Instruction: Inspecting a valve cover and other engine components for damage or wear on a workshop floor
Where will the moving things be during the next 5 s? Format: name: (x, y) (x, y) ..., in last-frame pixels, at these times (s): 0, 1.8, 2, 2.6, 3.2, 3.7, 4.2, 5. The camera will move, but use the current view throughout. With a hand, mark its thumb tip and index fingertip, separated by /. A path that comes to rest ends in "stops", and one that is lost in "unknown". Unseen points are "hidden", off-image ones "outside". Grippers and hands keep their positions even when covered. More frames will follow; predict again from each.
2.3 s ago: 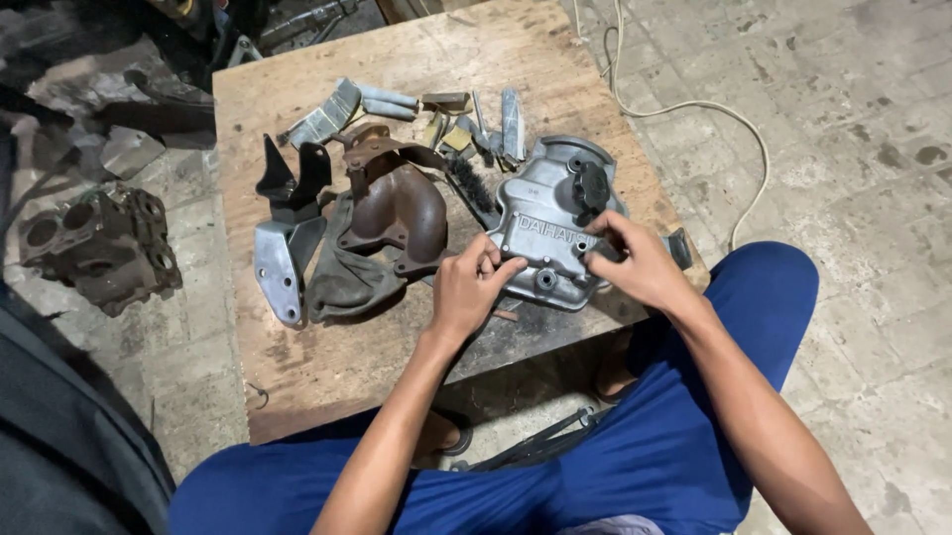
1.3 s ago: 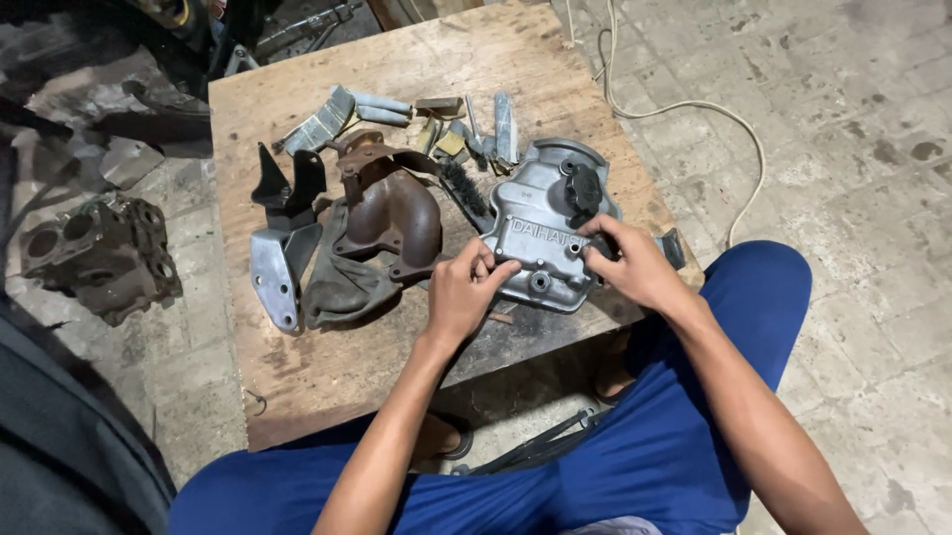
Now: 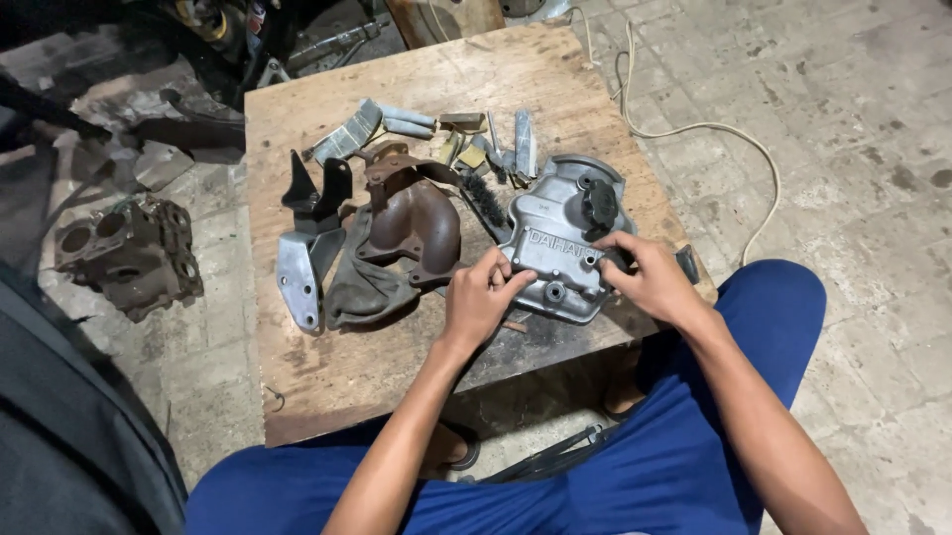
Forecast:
small dark folded sandpaper piece: (617, 259) (624, 253) (618, 253) (620, 254) (619, 255) (605, 271) (614, 264) (635, 247)
left hand: (532, 275)/(504, 277) (499, 494)/outside (524, 345)/(538, 275) (524, 244)/(526, 237) (535, 253)/(527, 238) (534, 259)/(526, 243) stops
right hand: (605, 265)/(600, 247) (614, 262)/(604, 238) (610, 264)/(599, 239) (613, 262)/(601, 239) (609, 263)/(602, 241) (599, 282)/(599, 248) (603, 272)/(601, 247) (621, 251)/(617, 238)

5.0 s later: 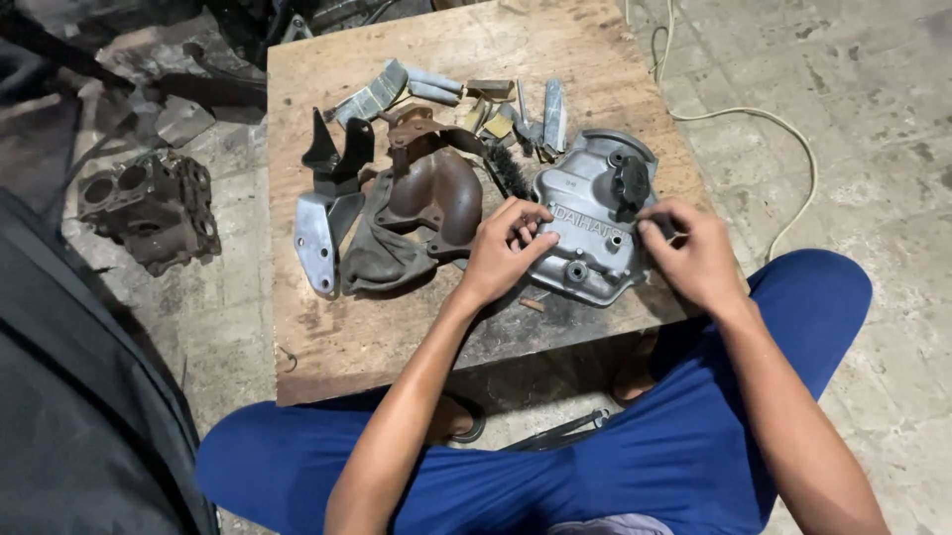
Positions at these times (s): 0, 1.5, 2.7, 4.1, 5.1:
small dark folded sandpaper piece: (660, 226) (615, 262) (621, 260) (605, 258) (597, 256)
right hand: (645, 229)/(642, 215) (615, 266)/(617, 255) (637, 260)/(628, 255) (613, 269)/(606, 253) (609, 262)/(602, 248)

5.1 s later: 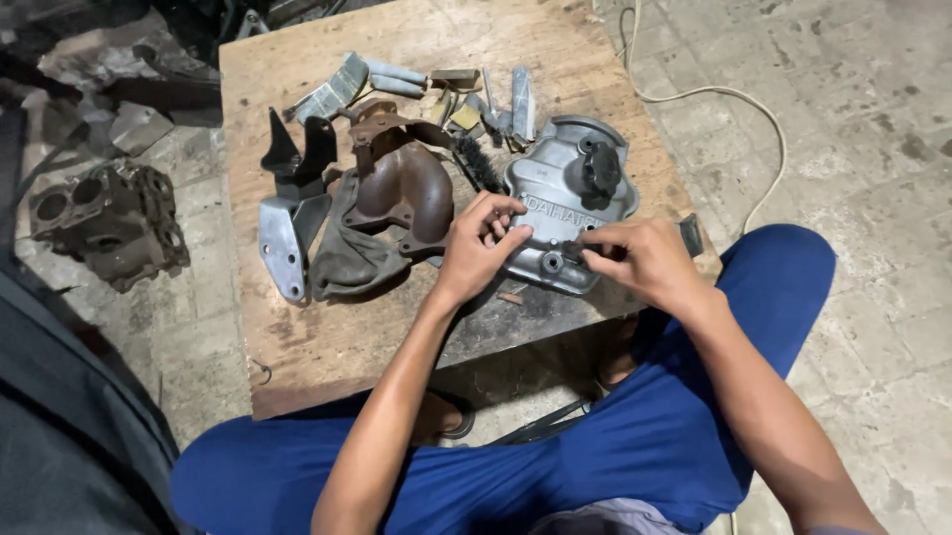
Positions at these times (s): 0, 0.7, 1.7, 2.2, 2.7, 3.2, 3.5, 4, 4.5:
small dark folded sandpaper piece: (576, 250) (608, 257) (601, 257) (603, 258) (605, 254) (605, 239) (611, 243) (586, 237) (600, 234)
right hand: (587, 255)/(581, 241) (622, 262)/(607, 248) (618, 261)/(602, 249) (619, 265)/(608, 249) (617, 266)/(613, 256) (594, 252)/(616, 231) (610, 258)/(616, 247) (586, 253)/(602, 227) (596, 251)/(598, 224)

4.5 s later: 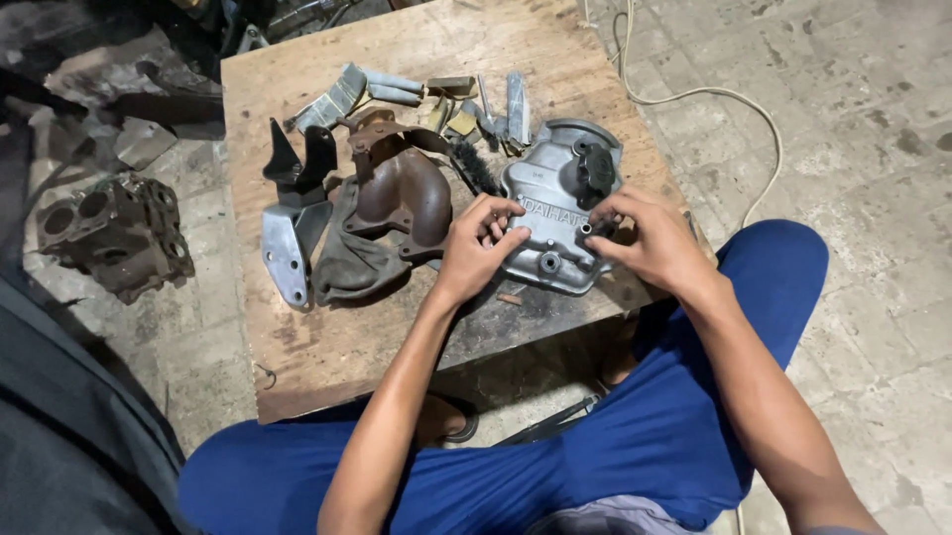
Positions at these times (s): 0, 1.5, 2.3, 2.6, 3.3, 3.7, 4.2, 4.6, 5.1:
small dark folded sandpaper piece: (598, 232) (600, 239) (604, 232) (579, 239) (593, 238) (601, 236) (599, 236) (599, 239) (583, 241)
right hand: (594, 248)/(595, 222) (592, 254)/(591, 213) (604, 246)/(623, 221) (576, 253)/(604, 237) (588, 251)/(616, 243) (597, 251)/(628, 245) (591, 251)/(618, 240) (594, 255)/(619, 247) (576, 256)/(607, 246)

